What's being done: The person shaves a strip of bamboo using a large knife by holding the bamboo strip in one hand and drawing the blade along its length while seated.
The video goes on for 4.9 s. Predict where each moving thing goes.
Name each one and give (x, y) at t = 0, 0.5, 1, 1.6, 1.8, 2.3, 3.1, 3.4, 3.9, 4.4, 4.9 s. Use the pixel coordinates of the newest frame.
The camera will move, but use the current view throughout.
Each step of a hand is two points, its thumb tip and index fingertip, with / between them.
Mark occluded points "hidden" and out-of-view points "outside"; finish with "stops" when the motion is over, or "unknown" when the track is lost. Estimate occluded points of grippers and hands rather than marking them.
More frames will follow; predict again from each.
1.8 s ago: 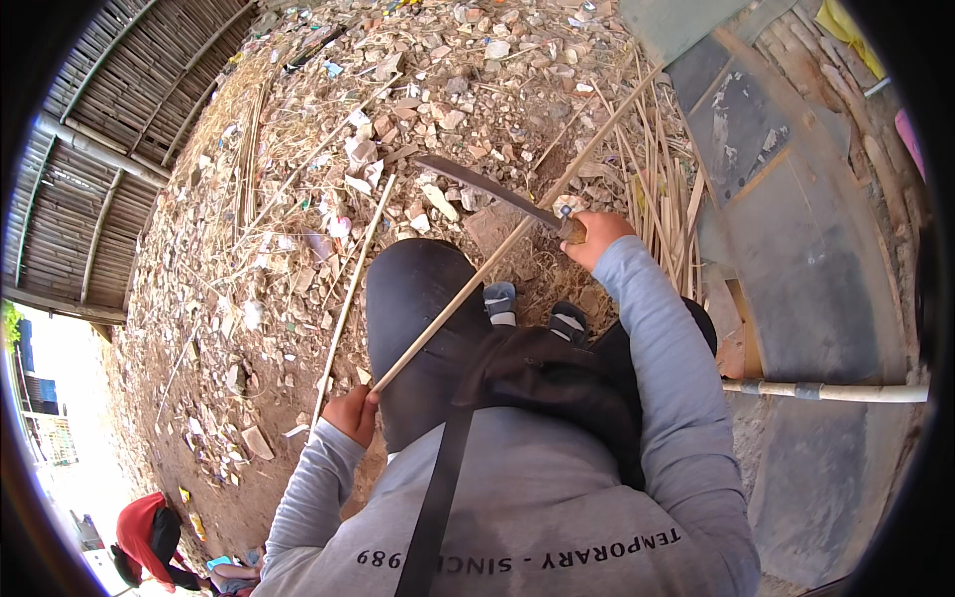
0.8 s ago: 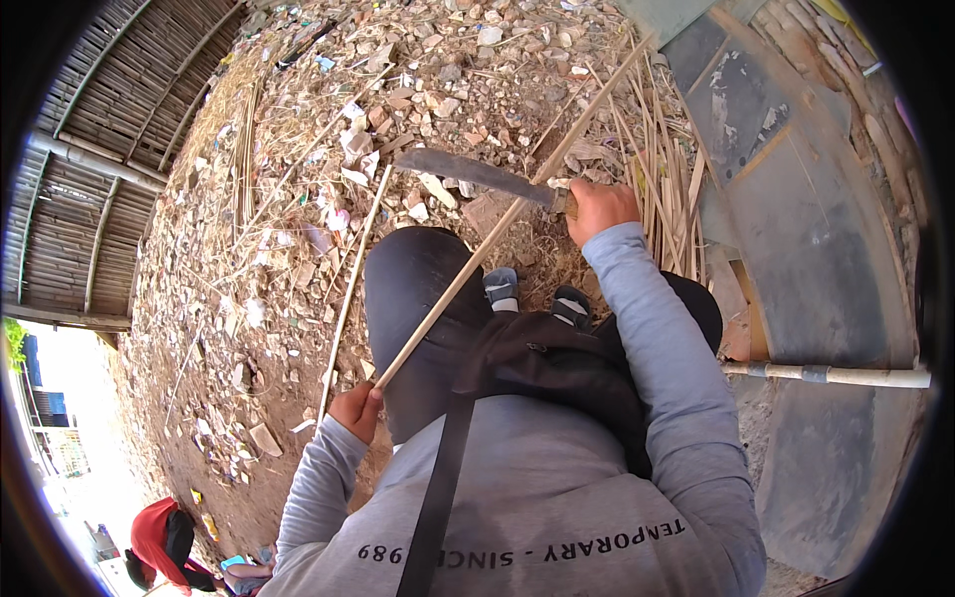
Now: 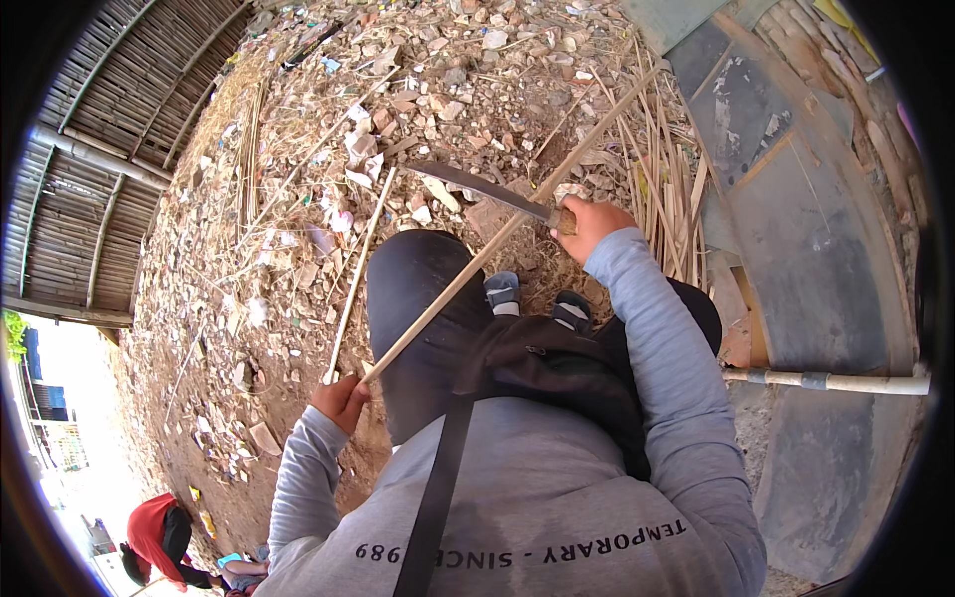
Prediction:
large knife with wooden handle: (492, 190) (505, 178) (435, 255) (510, 158) (479, 195) (496, 176) (508, 184) (509, 180) (450, 256) (521, 197) (514, 201)
long bamboo strip: (507, 230) (513, 213) (508, 207) (509, 202) (506, 201) (514, 212) (522, 223) (521, 220) (519, 218) (530, 234) (528, 235)
left hand: (364, 386)/(362, 397) (384, 371)/(374, 383) (388, 369)/(378, 381) (389, 367)/(380, 376) (389, 368)/(379, 374) (388, 372)/(377, 380) (382, 366)/(370, 376) (382, 369)/(372, 378) (385, 368)/(376, 378) (388, 376)/(378, 383) (378, 380)/(369, 390)
right hand: (561, 236)/(574, 214) (542, 235)/(555, 216) (529, 258)/(529, 239) (544, 237)/(555, 217) (544, 238)/(558, 220) (578, 218)/(581, 199) (576, 236)/(584, 218) (572, 233)/(580, 209) (544, 263)/(545, 248) (598, 238)/(602, 214) (577, 253)/(587, 232)

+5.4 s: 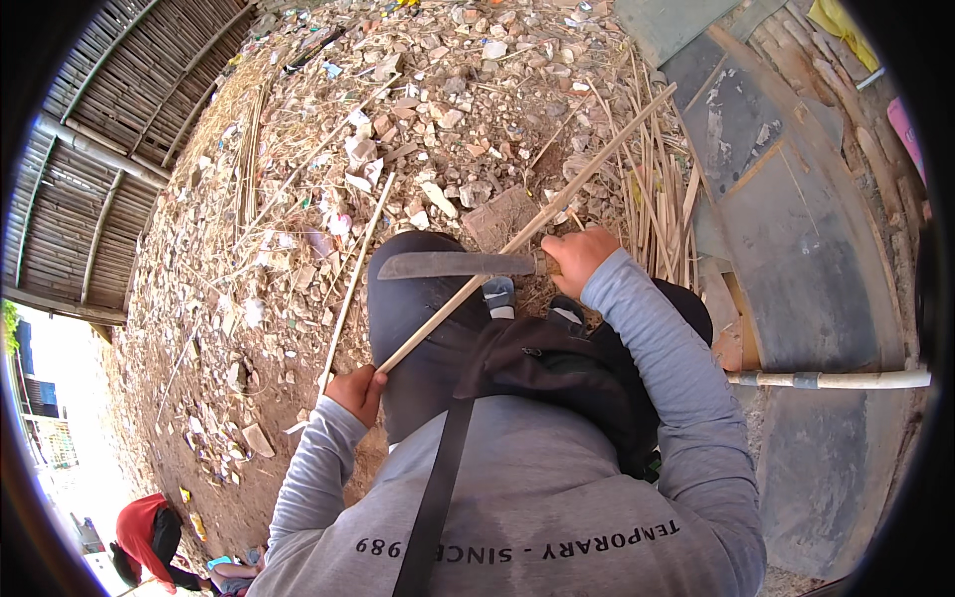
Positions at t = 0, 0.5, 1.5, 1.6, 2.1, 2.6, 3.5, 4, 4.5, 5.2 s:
large knife with wooden handle: (467, 264) (501, 186) (512, 204) (498, 215) (505, 187) (510, 192) (507, 190) (465, 259) (470, 250) (536, 167)
right hand: (554, 269)/(559, 253) (582, 231)/(585, 207) (580, 246)/(587, 226) (567, 259)/(574, 243) (588, 231)/(590, 211) (579, 246)/(583, 222) (580, 242)/(587, 223) (554, 275)/(551, 256) (557, 265)/(560, 246) (557, 248)/(568, 242)

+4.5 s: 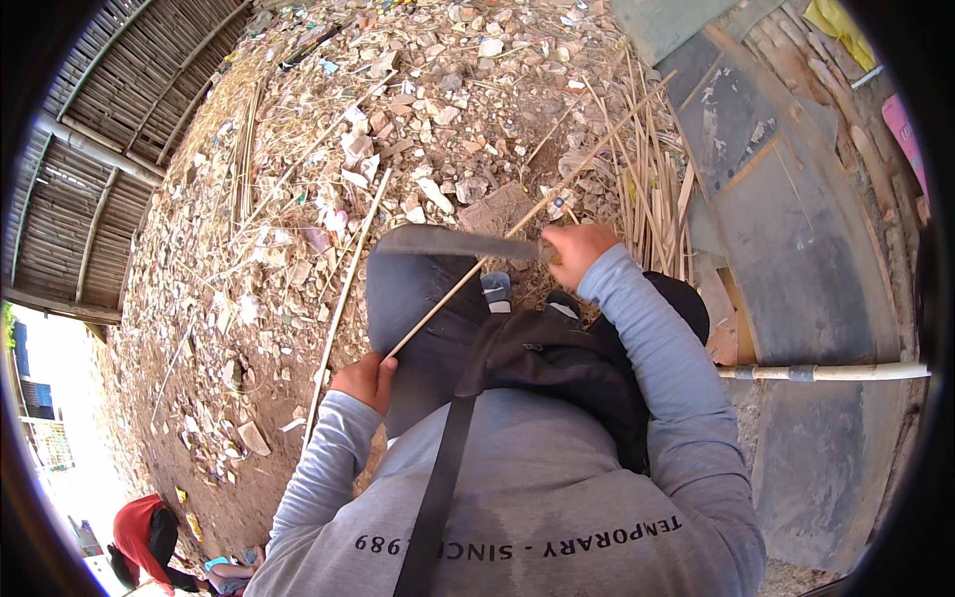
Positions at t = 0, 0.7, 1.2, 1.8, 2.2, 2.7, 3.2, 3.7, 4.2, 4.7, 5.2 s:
large knife with wooden handle: (467, 245) (532, 163) (518, 176) (488, 202) (511, 170) (504, 175) (512, 166) (464, 237) (539, 154) (494, 204) (520, 162)
long bamboo strip: (525, 219) (528, 211) (521, 218) (523, 210) (523, 210) (522, 206) (517, 205) (524, 206) (519, 204) (519, 207) (527, 193)
right hand: (554, 260)/(556, 241) (553, 242)/(564, 237) (587, 224)/(591, 208) (559, 241)/(563, 227) (589, 214)/(592, 198) (567, 230)/(572, 213) (586, 211)/(590, 193) (551, 255)/(553, 241) (561, 230)/(564, 224) (575, 223)/(581, 210) (564, 223)/(576, 210)

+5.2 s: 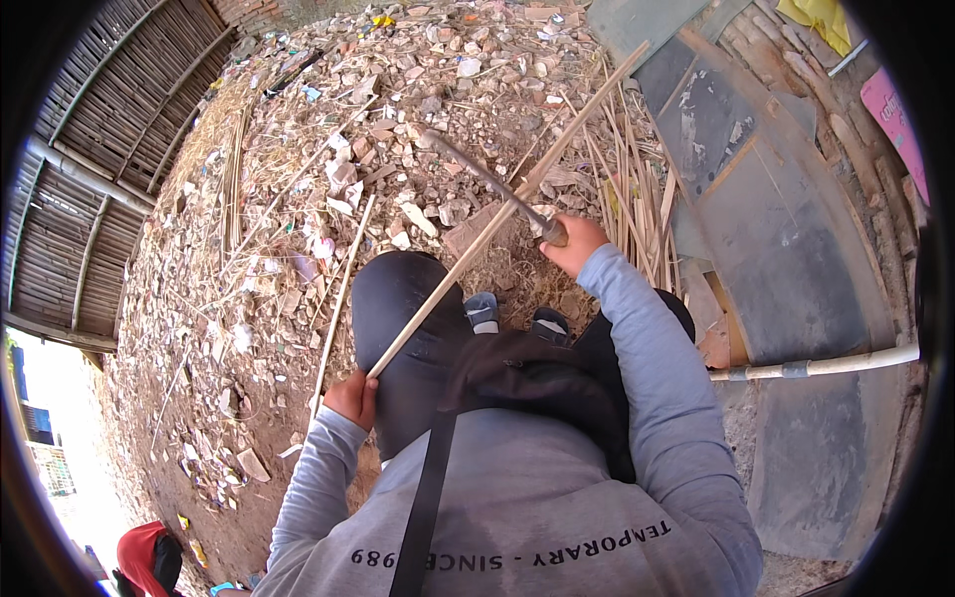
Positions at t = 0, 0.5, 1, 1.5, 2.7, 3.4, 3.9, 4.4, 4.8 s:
large knife with wooden handle: (495, 184) (503, 184) (443, 274) (508, 181) (441, 275) (470, 200) (460, 231) (482, 193) (445, 260)
long bamboo strip: (504, 213) (503, 228) (496, 225) (499, 228) (490, 229) (484, 225) (485, 231) (495, 221) (490, 213)
left hand: (372, 379)/(363, 387) (373, 382)/(361, 386) (368, 383)/(358, 389) (358, 388)/(350, 393) (352, 391)/(344, 400) (345, 385)/(347, 389) (357, 382)/(350, 388) (363, 375)/(356, 378) (361, 377)/(350, 389)
right hand: (542, 242)/(553, 227) (571, 229)/(574, 211) (530, 273)/(533, 259) (537, 248)/(546, 228) (526, 276)/(526, 260) (553, 238)/(554, 217) (536, 262)/(535, 245) (544, 242)/(550, 226) (528, 255)/(530, 242)

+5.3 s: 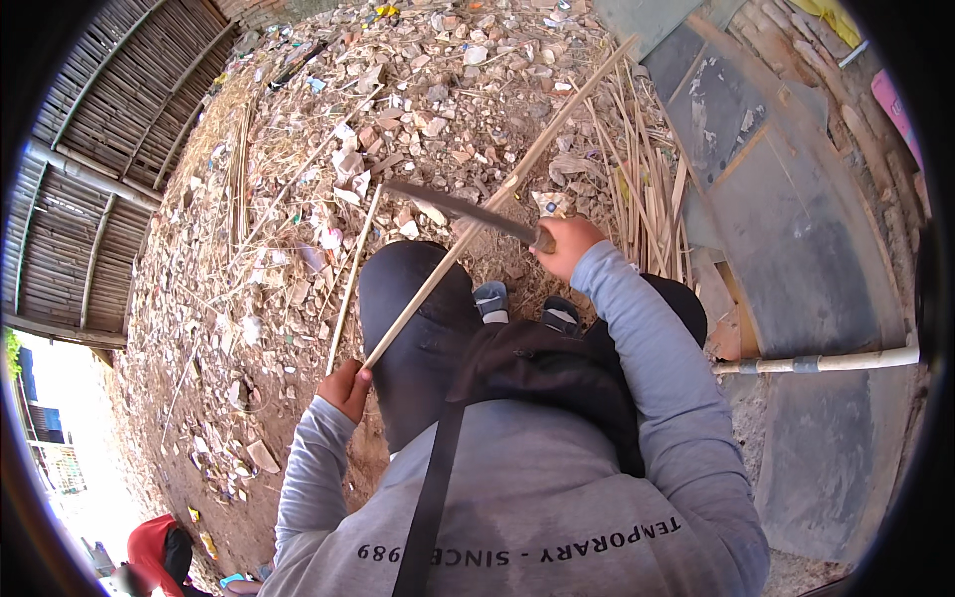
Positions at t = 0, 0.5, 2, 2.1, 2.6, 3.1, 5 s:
large knife with wooden handle: (470, 210) (488, 184) (489, 188) (498, 179) (484, 190) (495, 175) (450, 243)
right hand: (536, 252)/(542, 239) (551, 237)/(556, 221) (566, 224)/(566, 207) (550, 234)/(555, 217) (562, 222)/(566, 213) (540, 236)/(551, 223) (531, 262)/(533, 250)

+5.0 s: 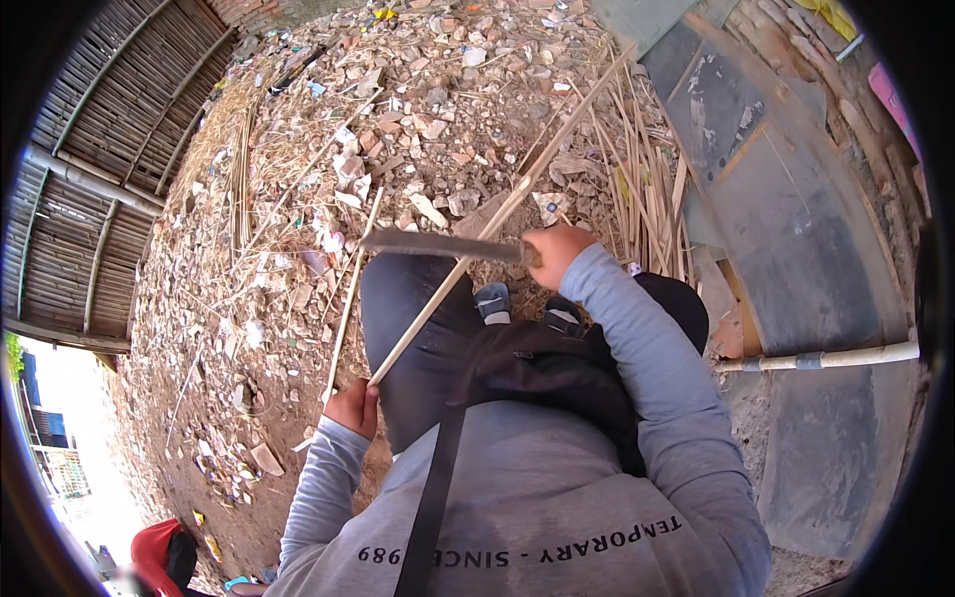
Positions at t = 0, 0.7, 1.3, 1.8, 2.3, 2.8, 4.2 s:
large knife with wooden handle: (449, 246) (494, 178) (486, 199) (441, 248) (488, 165) (433, 272) (435, 258)
left hand: (373, 388)/(366, 396) (375, 391)/(369, 398) (364, 402)/(358, 409) (366, 402)/(360, 408) (368, 398)/(362, 402) (358, 404)/(354, 403) (382, 375)/(370, 386)
right hand: (531, 263)/(532, 252) (539, 239)/(549, 224) (567, 229)/(569, 215) (525, 263)/(528, 247) (552, 227)/(557, 211) (532, 257)/(533, 245) (514, 280)/(519, 261)

